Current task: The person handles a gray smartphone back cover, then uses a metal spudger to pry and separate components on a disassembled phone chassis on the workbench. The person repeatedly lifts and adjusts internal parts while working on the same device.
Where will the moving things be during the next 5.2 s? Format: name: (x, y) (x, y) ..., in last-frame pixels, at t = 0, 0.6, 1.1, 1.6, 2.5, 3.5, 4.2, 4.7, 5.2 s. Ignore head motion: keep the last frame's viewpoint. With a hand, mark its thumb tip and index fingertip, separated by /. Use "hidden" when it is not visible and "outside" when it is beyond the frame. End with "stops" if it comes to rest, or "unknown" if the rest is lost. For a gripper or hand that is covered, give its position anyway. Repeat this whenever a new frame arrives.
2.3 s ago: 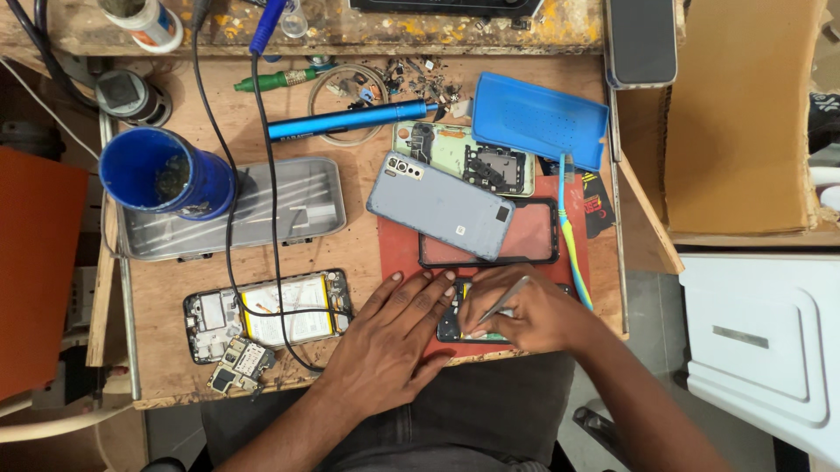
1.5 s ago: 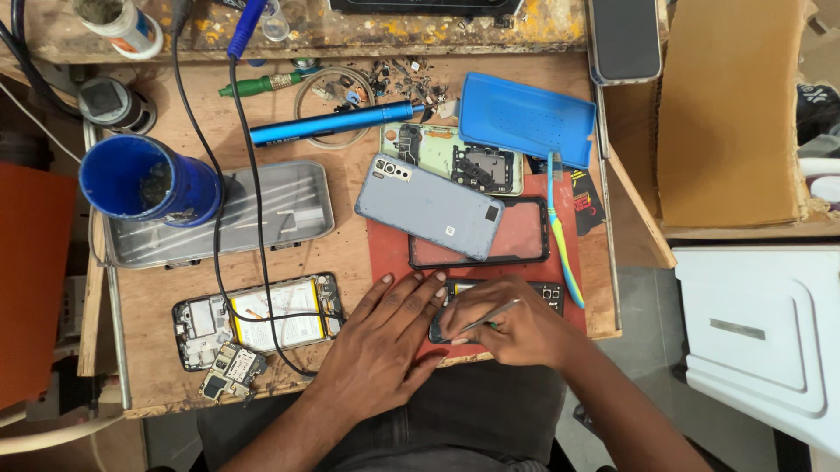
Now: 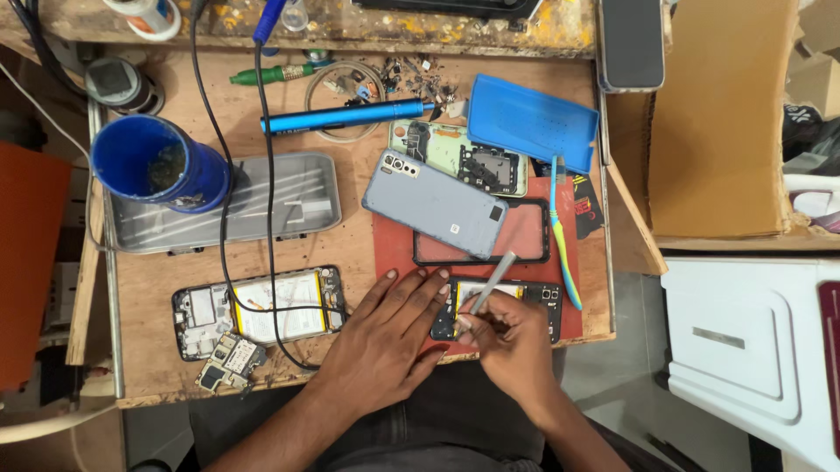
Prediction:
thin metal spudger: (490, 288) (520, 334) (485, 322) (480, 329) (504, 319) hidden (477, 340) (488, 342) (487, 341)
black phone chassis with green-stickered battery: (496, 312) (497, 309) (495, 311) (495, 312) (493, 311) hidden (463, 315) (472, 312) (474, 314)
left hand: (442, 355)/(439, 290) (442, 354)/(439, 290) (441, 353)/(438, 289) (439, 352)/(437, 291) (429, 399)/(414, 382) (349, 372)/(356, 318) (413, 419)/(434, 359) (412, 425)/(442, 355) (416, 424)/(445, 356)
right hand: (471, 316)/(469, 312) (476, 332)/(473, 330) (463, 333)/(457, 331) (457, 326)/(455, 325) (456, 330)/(459, 324) (396, 285)/(396, 281) (436, 335)/(439, 332) (446, 334)/(453, 336) (445, 336)/(448, 335)

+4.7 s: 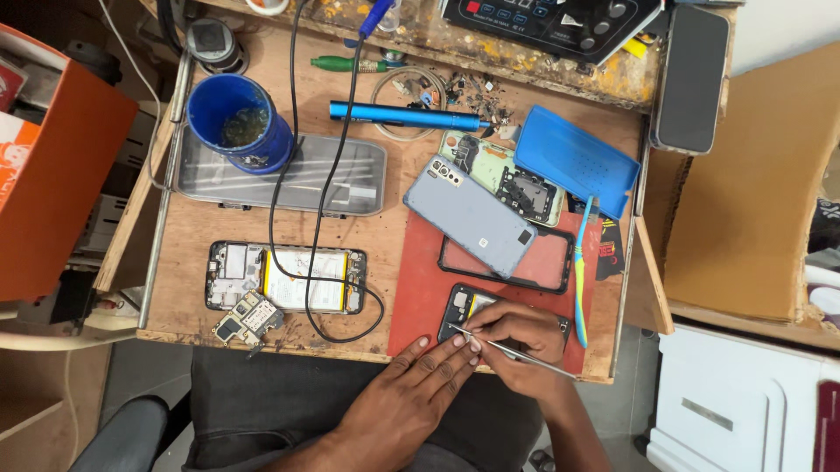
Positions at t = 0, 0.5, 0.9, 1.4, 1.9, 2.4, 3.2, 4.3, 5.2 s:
thin metal spudger: (516, 353) (515, 351) (515, 349) (519, 346) (523, 321) (522, 313) (529, 317) (561, 342) (515, 340)
left hand: (423, 418)/(467, 357) (428, 418)/(470, 358) (428, 417)/(469, 360) (434, 420)/(468, 364) (447, 415)/(473, 359) (449, 408)/(473, 359) (452, 405)/(473, 357) stops
right hand: (475, 337)/(483, 340) (475, 338)/(479, 338) (476, 336)/(479, 336) (476, 329)/(478, 330) (477, 300)/(480, 300) (478, 298)/(483, 296) (484, 300)/(487, 298) (516, 309)/(515, 310) (504, 311)/(504, 308)

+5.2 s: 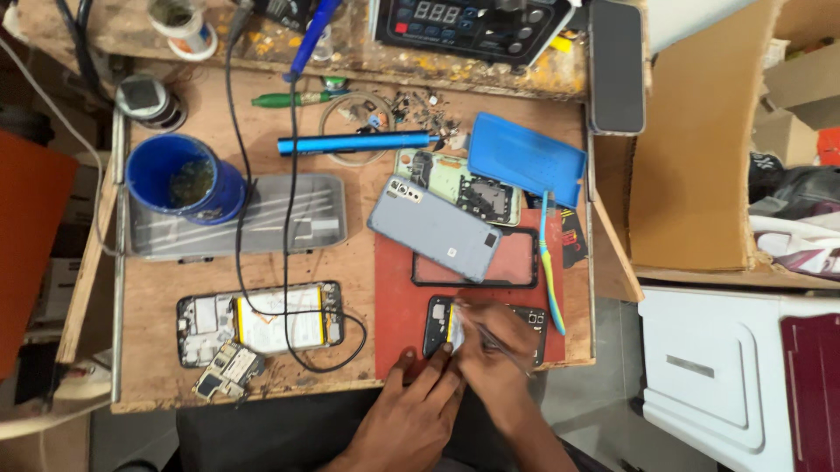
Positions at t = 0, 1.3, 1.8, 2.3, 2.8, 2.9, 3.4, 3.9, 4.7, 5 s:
thin metal spudger: (493, 341) (461, 343) (500, 333) (630, 334) (590, 347) (589, 341) (555, 358) (544, 325) (569, 329) (574, 346)
left hand: (449, 418)/(459, 373) (448, 419)/(458, 380) (452, 396)/(460, 347) (458, 376)/(461, 317) (473, 427)/(485, 349) (473, 431)/(485, 348) (480, 441)/(487, 350) (481, 436)/(488, 349) (477, 400)/(487, 348) (478, 401)/(485, 349)
right hand: (479, 315)/(479, 312) (476, 318)/(473, 313) (488, 314)/(488, 310) (574, 308)/(575, 302) (553, 319)/(555, 314) (552, 317)/(555, 313) (530, 318)/(531, 319) (513, 311)/(524, 316) (533, 308)/(538, 312) (540, 317)/(544, 322)

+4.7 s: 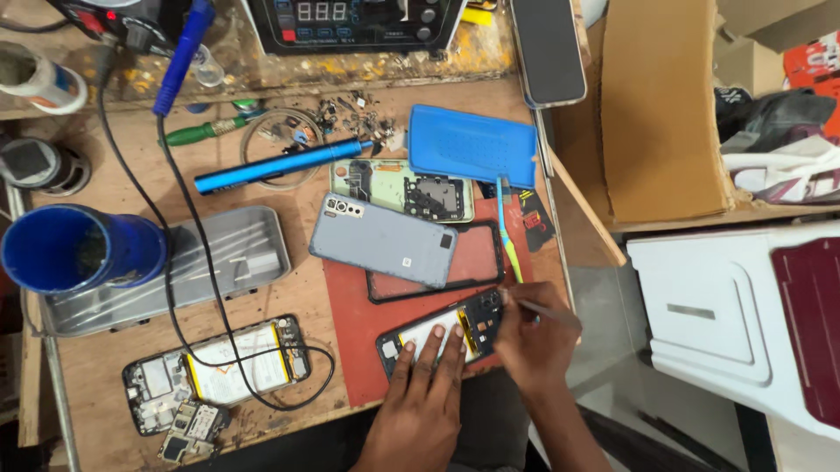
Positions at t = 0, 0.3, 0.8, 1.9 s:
thin metal spudger: (538, 308) (543, 327) stops

